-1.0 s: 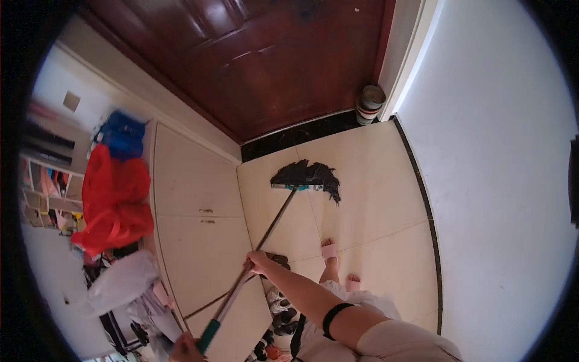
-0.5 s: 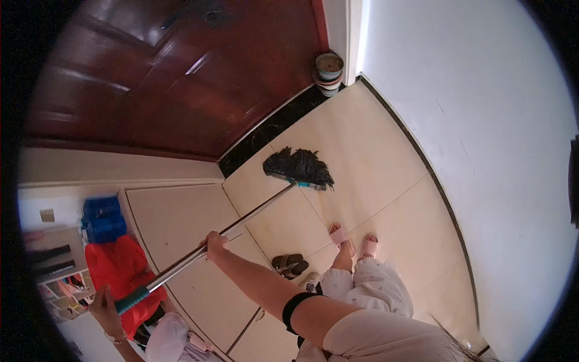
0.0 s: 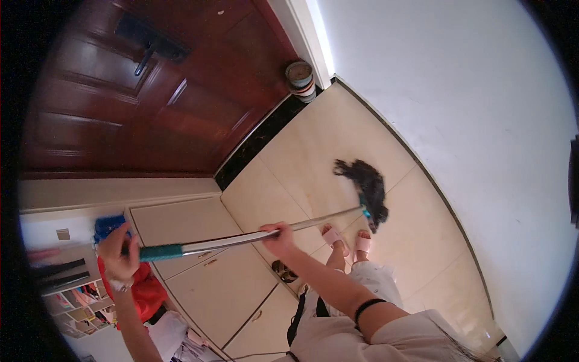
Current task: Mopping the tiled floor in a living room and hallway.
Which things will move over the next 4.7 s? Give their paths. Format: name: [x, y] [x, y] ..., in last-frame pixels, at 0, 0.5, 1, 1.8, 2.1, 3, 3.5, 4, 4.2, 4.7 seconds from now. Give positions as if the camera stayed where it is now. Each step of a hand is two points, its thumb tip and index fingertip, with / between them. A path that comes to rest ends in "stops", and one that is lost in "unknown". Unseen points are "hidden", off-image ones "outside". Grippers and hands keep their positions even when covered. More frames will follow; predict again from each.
black string mop with metal pole and teal grip: [300, 225] [420, 246] [272, 226] [273, 150] [356, 152] [457, 299] [466, 265] [477, 291] [483, 307] [490, 333]
left hand: [135, 237]/[127, 224] [364, 244]/[360, 234] [125, 234]/[126, 229] [102, 170]/[102, 178] [164, 46]/[146, 67] [433, 286]/[446, 279] [479, 257]/[469, 245] [496, 300]/[491, 294] [495, 309]/[491, 301] [484, 327]/[482, 325]
right hand: [277, 225]/[277, 228] [404, 241]/[404, 247] [258, 229]/[258, 233] [222, 155]/[222, 157] [302, 122]/[302, 124] [438, 271]/[437, 271] [443, 218]/[439, 215] [474, 251]/[470, 249] [484, 282]/[479, 278] [475, 328]/[475, 322]

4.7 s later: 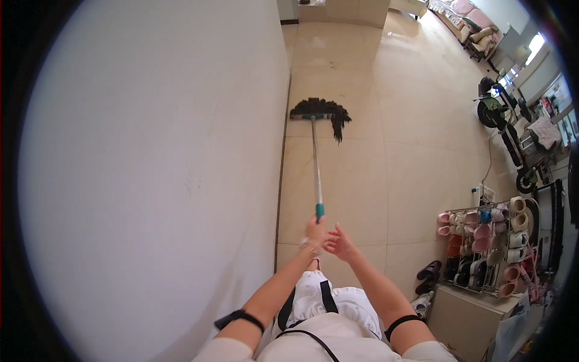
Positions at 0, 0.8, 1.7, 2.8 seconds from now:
black string mop with metal pole and teal grip: [317, 158] [379, 199] [353, 61] [385, 67]
left hand: [323, 215]/[324, 220] [354, 167]/[354, 170] [335, 87]/[338, 91] [346, 81]/[347, 83]
right hand: [338, 221]/[330, 232] [408, 299]/[408, 297] [361, 79]/[366, 79] [423, 91]/[422, 96]

